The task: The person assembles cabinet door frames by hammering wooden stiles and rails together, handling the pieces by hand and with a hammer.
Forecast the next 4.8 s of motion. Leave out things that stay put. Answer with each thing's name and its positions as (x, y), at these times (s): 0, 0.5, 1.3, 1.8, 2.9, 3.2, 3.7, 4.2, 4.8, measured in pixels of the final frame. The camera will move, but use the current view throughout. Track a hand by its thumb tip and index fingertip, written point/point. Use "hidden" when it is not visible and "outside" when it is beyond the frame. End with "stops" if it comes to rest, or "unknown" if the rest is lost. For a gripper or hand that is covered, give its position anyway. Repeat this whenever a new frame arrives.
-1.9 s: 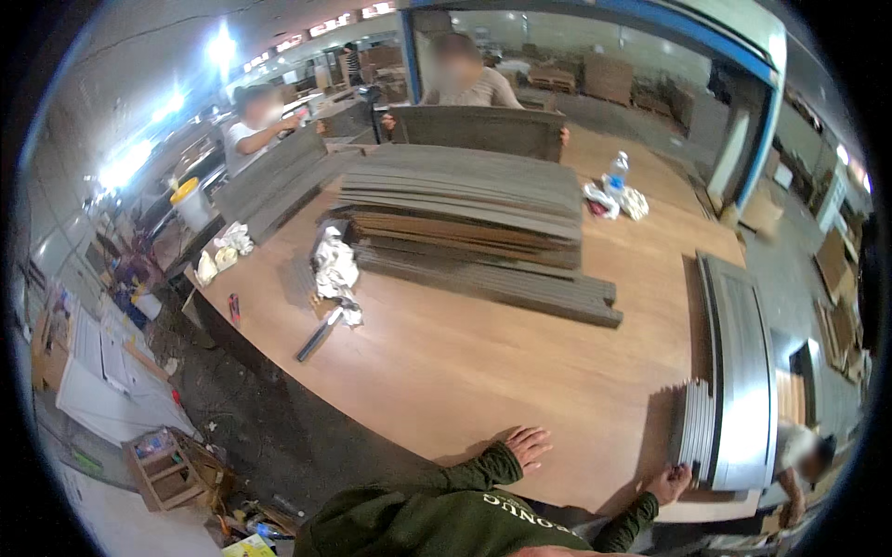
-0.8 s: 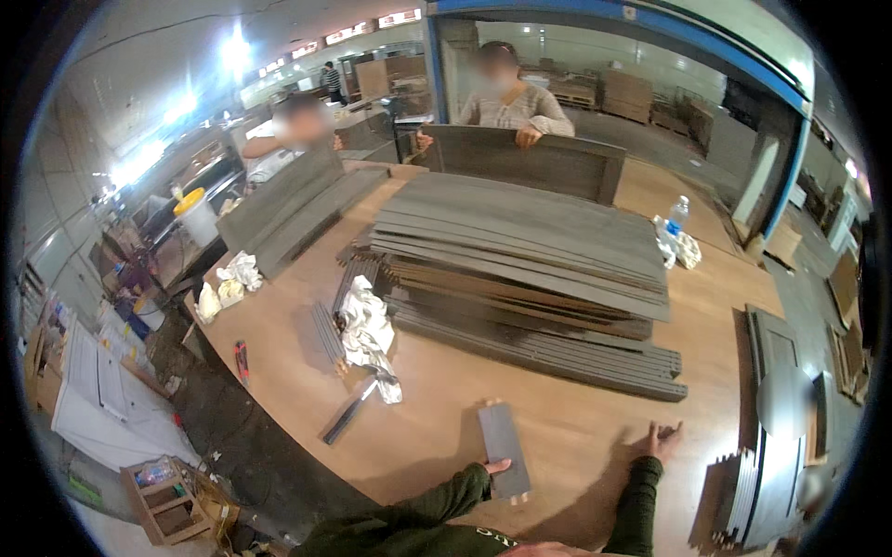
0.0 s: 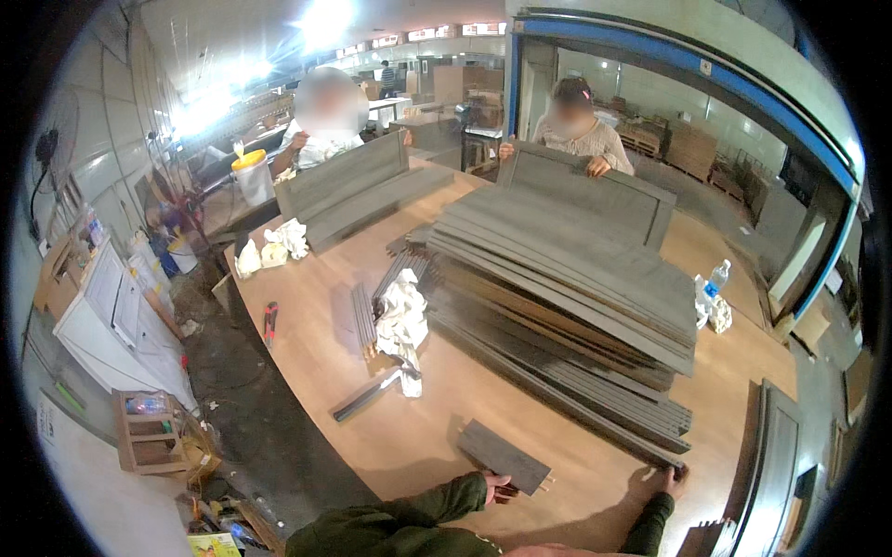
short grey wooden rail with dowels: (503, 457) (509, 455) (524, 459) (507, 450) (666, 518) (667, 523) (654, 528) (640, 538) (632, 516)
long grey wooden stile: (546, 398) (532, 418) (554, 439) (555, 461) (572, 508) (572, 509) (503, 427) (509, 434) (563, 490)
left hand: (504, 476)/(513, 479) (508, 474)/(517, 476) (521, 477)/(531, 474) (498, 480)/(506, 465) (643, 539)/(650, 531) (643, 543)/(648, 536) (632, 545)/(646, 537) (625, 548)/(643, 539) (644, 547)/(660, 524)
right hand: (670, 468)/(681, 461) (634, 510)/(649, 501) (640, 547)/(647, 543) (622, 550)/(656, 540) (613, 556)/(633, 553) outside/(634, 554) (613, 555)/(630, 550) (606, 556)/(621, 551) outside/(636, 552)

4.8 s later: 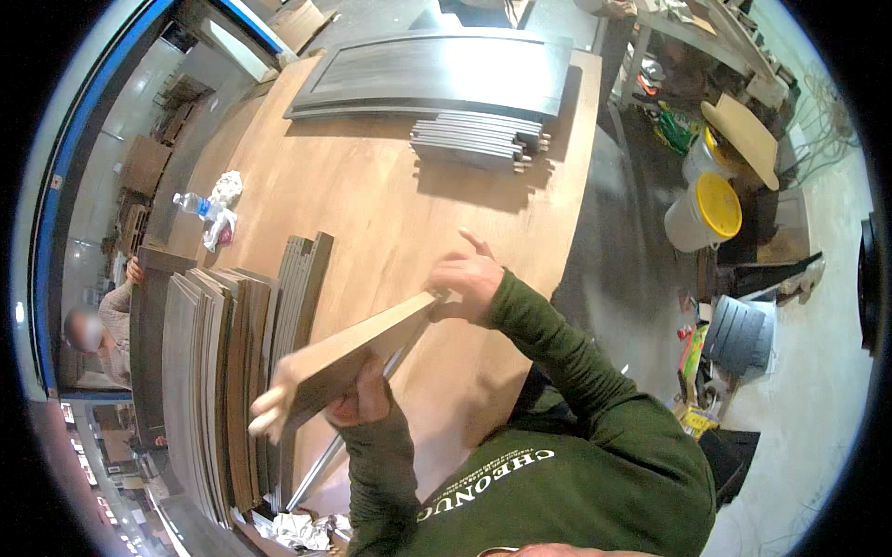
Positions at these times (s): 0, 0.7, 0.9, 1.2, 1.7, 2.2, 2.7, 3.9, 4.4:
short grey wooden rail with dowels: (355, 358) (297, 344) (407, 276) (398, 261) (432, 197) (412, 204) (392, 171) (436, 212) (423, 250)
long grey wooden stile: (387, 373) (350, 376) (351, 426) (343, 423) (353, 386) (345, 391) (334, 364) (367, 373) (403, 427)
left hand: (377, 354)/(349, 335) (348, 332)/(328, 308) (414, 297)/(399, 299) (403, 344)/(381, 331) (398, 463)/(380, 460) (414, 459)/(393, 453) (397, 457)/(379, 452) (370, 391)/(350, 382) (374, 461)/(342, 462)
right hand: (442, 315)/(433, 289) (481, 283)/(477, 264) (478, 252)/(481, 232) (381, 273)/(396, 224) (411, 223)/(431, 160) (393, 235)/(410, 177) (378, 209)/(385, 158) (449, 241)/(447, 216) (521, 308)/(474, 280)

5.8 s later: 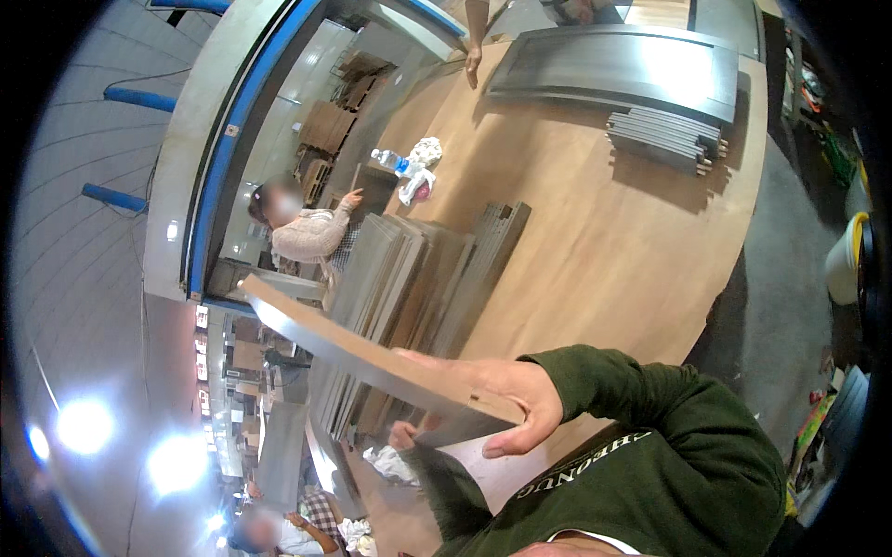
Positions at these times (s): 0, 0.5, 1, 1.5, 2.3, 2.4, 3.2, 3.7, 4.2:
short grey wooden rail with dowels: (374, 362) (306, 440) (311, 454) (329, 408) (366, 358) (368, 354) (400, 321) (582, 220) (615, 243)
long grey wooden stile: (435, 434) (392, 455) (395, 461) (381, 449) (396, 438) (397, 437) (419, 427) (503, 377) (490, 392)
left hand: (387, 424)/(404, 420) (370, 424)/(387, 416) (367, 429)/(381, 418) (447, 506)/(414, 471) (473, 435)/(447, 419) (471, 437)/(447, 421) (522, 418)/(509, 394) (686, 460)/(663, 419) (500, 394)/(472, 376)
right hand: (492, 451)/(409, 359) (418, 457)/(351, 422) (427, 465)/(353, 438) (450, 446)/(381, 402) (483, 412)/(436, 365) (485, 412)/(443, 363) (520, 350)/(489, 325) (650, 240)/(594, 236) (647, 244)/(601, 246)

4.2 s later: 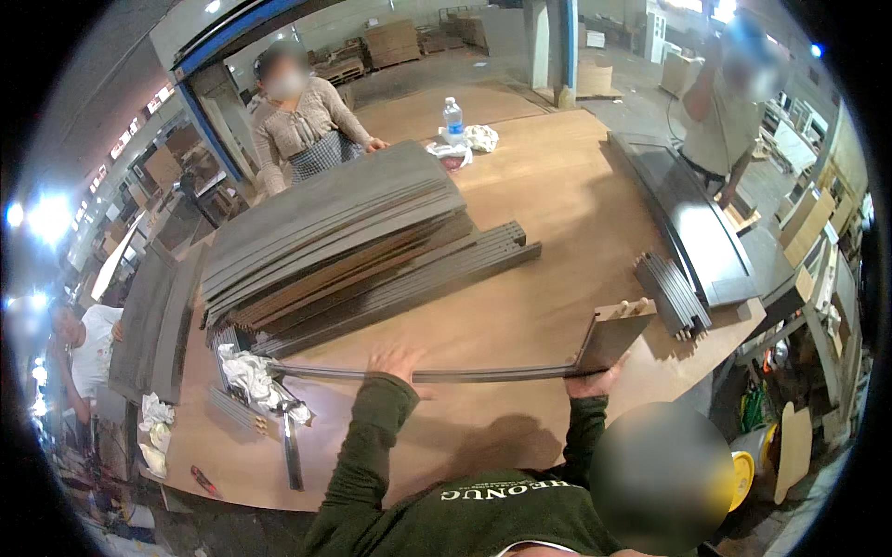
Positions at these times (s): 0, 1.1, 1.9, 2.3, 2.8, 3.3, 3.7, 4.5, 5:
short grey wooden rail with dowels: (610, 336) (505, 213) (406, 237) (423, 251) (413, 274) (404, 287) (436, 272) (497, 260) (499, 262)
long grey wooden stile: (429, 376) (438, 339) (404, 346) (402, 346) (405, 357) (407, 362) (416, 358) (452, 356) (449, 355)
left hand: (436, 384)/(424, 351) (394, 357)/(375, 345) (405, 342)/(391, 343) (405, 354)/(384, 345) (411, 361)/(383, 352) (414, 363)/(385, 357) (419, 361)/(399, 357) (439, 354)/(431, 353) (443, 353)/(432, 351)
right hand: (629, 353)/(602, 330) (559, 318)/(557, 309) (542, 372)/(554, 344) (572, 357)/(588, 332) (579, 356)/(588, 346) (579, 360)/(589, 355) (585, 351)/(596, 342) (715, 365)/(647, 294) (679, 375)/(624, 332)

